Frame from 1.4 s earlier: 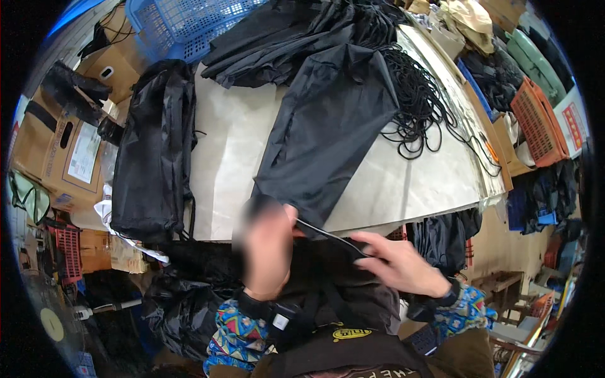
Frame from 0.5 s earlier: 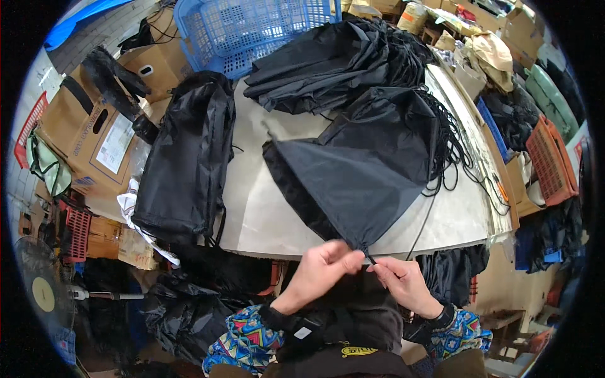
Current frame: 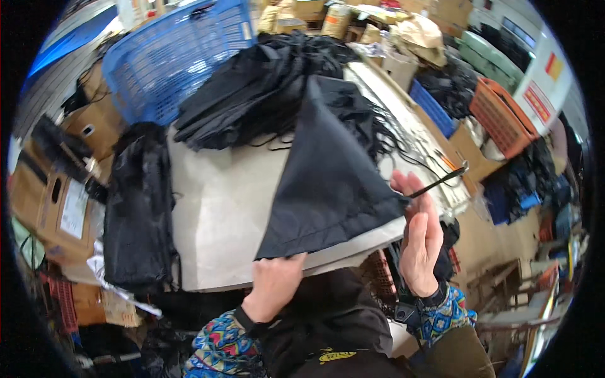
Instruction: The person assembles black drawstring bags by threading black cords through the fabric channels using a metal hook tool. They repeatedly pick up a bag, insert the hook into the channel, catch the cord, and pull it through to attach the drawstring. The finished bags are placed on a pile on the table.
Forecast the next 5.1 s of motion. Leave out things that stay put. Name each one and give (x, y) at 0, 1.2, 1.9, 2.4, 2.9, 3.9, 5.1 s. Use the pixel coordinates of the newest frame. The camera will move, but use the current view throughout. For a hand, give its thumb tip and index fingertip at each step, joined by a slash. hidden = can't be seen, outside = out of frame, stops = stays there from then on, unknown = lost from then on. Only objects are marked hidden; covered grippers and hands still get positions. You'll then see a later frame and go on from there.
black drawstring bag: (326, 175) (286, 157) (285, 172) (286, 178) (289, 186) (299, 162) (371, 194)
metal hook threading tool: (430, 187) (344, 254) (335, 253) (342, 277) (329, 271) (308, 258) (445, 192)
black cord: (430, 187) (328, 256) (323, 234) (318, 270) (318, 268) hidden (393, 183)
left hand: (297, 260)/(297, 258) (291, 224)/(295, 227) (303, 250)/(303, 245) (292, 255)/(296, 263) (305, 265)/(307, 271) (263, 240)/(270, 257) (329, 263)/(331, 258)
right hand: (408, 213)/(398, 189) (320, 229)/(319, 222) (310, 244)/(313, 246) (328, 281)/(327, 273) (325, 275)/(323, 262) (318, 269)/(317, 272) (419, 222)/(421, 180)

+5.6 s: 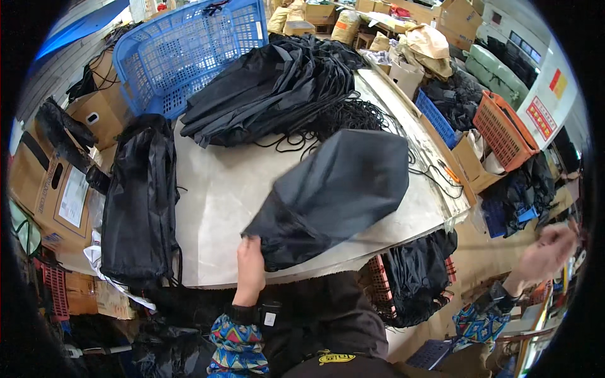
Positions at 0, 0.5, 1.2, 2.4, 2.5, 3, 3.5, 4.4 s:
black drawstring bag: (336, 194) (266, 179) (296, 201) (296, 201) (296, 201) (296, 201) (295, 190) (264, 187)
metal hook threading tool: (572, 232) (528, 241) (405, 246) (354, 265) (355, 267) (465, 200) (383, 231) (313, 264)
black cord: (298, 219) (409, 199) (336, 259) (318, 233) (320, 234) (324, 240) (316, 261) hidden
left hand: (247, 232)/(254, 230) (220, 241)/(219, 250) (355, 282)/(358, 276) (322, 249)/(331, 247) (322, 249)/(331, 248) (312, 315)/(312, 308) (280, 225)/(268, 223) (268, 273)/(256, 246)
right hand: (562, 227)/(563, 214) (518, 219)/(524, 203) (393, 246)/(391, 234) (352, 285)/(353, 273) (355, 273)/(359, 260) (475, 191)/(468, 188) (381, 240)/(380, 232) (307, 272)/(307, 249)

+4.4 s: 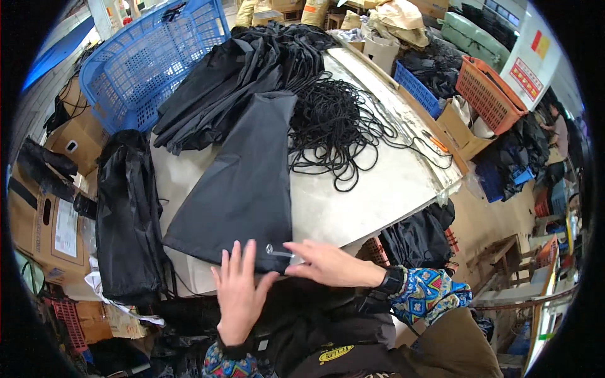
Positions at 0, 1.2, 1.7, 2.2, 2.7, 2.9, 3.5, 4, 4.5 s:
black drawstring bag: (241, 184) (224, 185) stops
metal hook threading tool: (302, 258) (375, 227) (457, 171) (422, 201) (391, 246) (350, 290) (353, 266) (355, 290) (332, 288)
black cord: hidden (309, 216) (416, 194) (335, 277) (323, 288) (321, 297) (311, 282) (279, 264) (294, 278)
left hand: (259, 272)/(241, 247) (344, 290)/(346, 287) outside (263, 353)/(264, 360) (294, 298)/(305, 306) (311, 295)/(317, 303) (288, 281)/(303, 282) (275, 276)/(287, 274) (287, 282)/(291, 279)
right hand: (297, 267)/(295, 242) (358, 231)/(347, 214) (429, 166)/(423, 170) (396, 205)/(390, 213) (349, 275)/(341, 267) (332, 298)/(327, 288) (322, 281)/(325, 282) (340, 299)/(336, 299) (326, 289)/(315, 290)

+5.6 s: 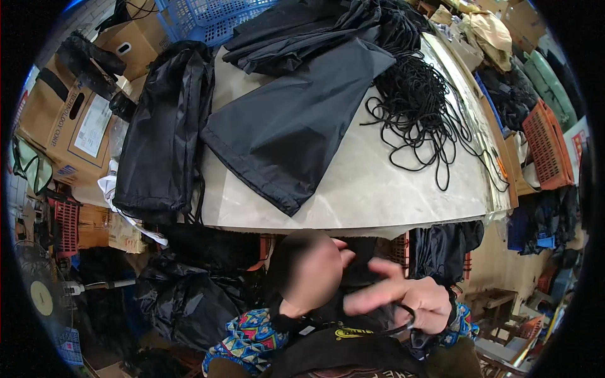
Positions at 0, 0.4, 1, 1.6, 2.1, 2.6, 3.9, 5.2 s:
black drawstring bag: (291, 125) (307, 127) (313, 137) (293, 135) (313, 124) (364, 134) (369, 173) (389, 163)
metal hook threading tool: (397, 314) (390, 241) (381, 239) (364, 227) (354, 224) (294, 108) (380, 256) (420, 251)
black cord: hidden (243, 111) (248, 127) (204, 187) (229, 214) (215, 142) hidden (309, 189)
black cord: (402, 317) (370, 214) (358, 223) (348, 218) (354, 224) (259, 65) (362, 236) (407, 238)
left hand: (338, 250)/(336, 245) (319, 199)/(313, 215) (326, 211)/(331, 221) (304, 192)/(307, 205) (279, 175)/(296, 189) (364, 200)/(363, 215) (336, 215)/(350, 189) (356, 235)/(360, 242)
right hand: (406, 321)/(398, 327) (364, 248)/(370, 237) (365, 240)/(370, 238) (386, 247)/(379, 222) (390, 250)/(384, 239) (377, 240)/(376, 236) (362, 248)/(353, 227) (402, 248)/(404, 231)

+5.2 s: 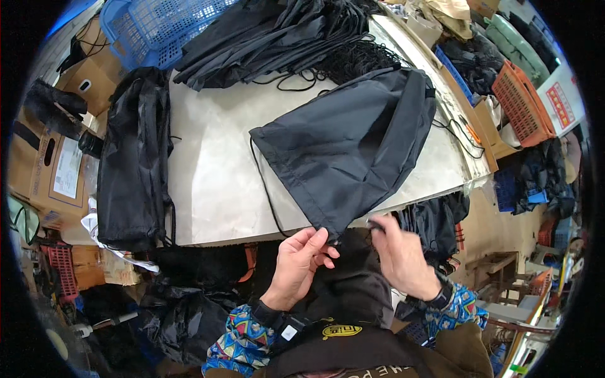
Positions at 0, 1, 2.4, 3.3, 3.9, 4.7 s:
black drawstring bag: (348, 151) (347, 140) (371, 166) (316, 224) (132, 173) (139, 145)
metal hook threading tool: (392, 236) (361, 236) (410, 191) hidden hidden hidden
black cord: (267, 194) (263, 178) hidden hidden (180, 234) hidden
black cord: (375, 225) (364, 238) hidden (437, 183) hidden hidden
left hand: (322, 231)/(329, 237) (323, 217)/(323, 225) (321, 238)/(320, 233) (282, 185)/(272, 179) (91, 253)/(88, 258) (142, 127)/(140, 130)
right hand: (372, 236)/(370, 219) (379, 252)/(377, 242) (404, 202)/(412, 168) (557, 208)/(561, 193) (509, 158)/(504, 150) (438, 156)/(435, 152)

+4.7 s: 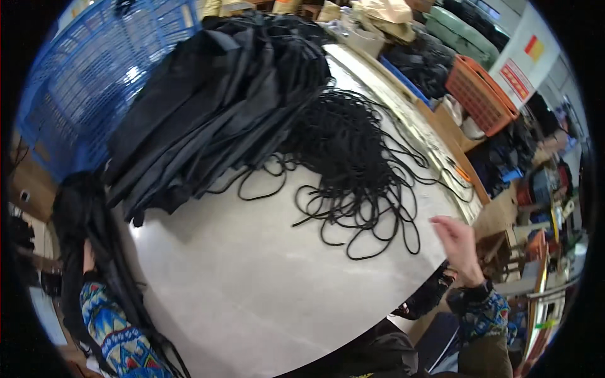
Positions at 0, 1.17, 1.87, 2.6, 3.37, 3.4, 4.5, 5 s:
black drawstring bag: (99, 265) (100, 302) stops
metal hook threading tool: hidden (417, 283) (386, 346) (380, 349) outside outside (370, 344) (414, 296)
black cord: hidden (279, 373) (318, 311) (321, 314) (357, 328) (346, 329) (375, 318) (406, 275)
black drawstring bag: hidden (200, 99) (200, 99) (200, 99) (200, 99) (200, 99) (288, 244) (314, 253)
right hand: (438, 227)/(434, 221) (412, 293)/(405, 278) (383, 351)/(369, 345) (373, 355)/(360, 348) outside outside (368, 348)/(362, 346) (387, 293)/(377, 280)

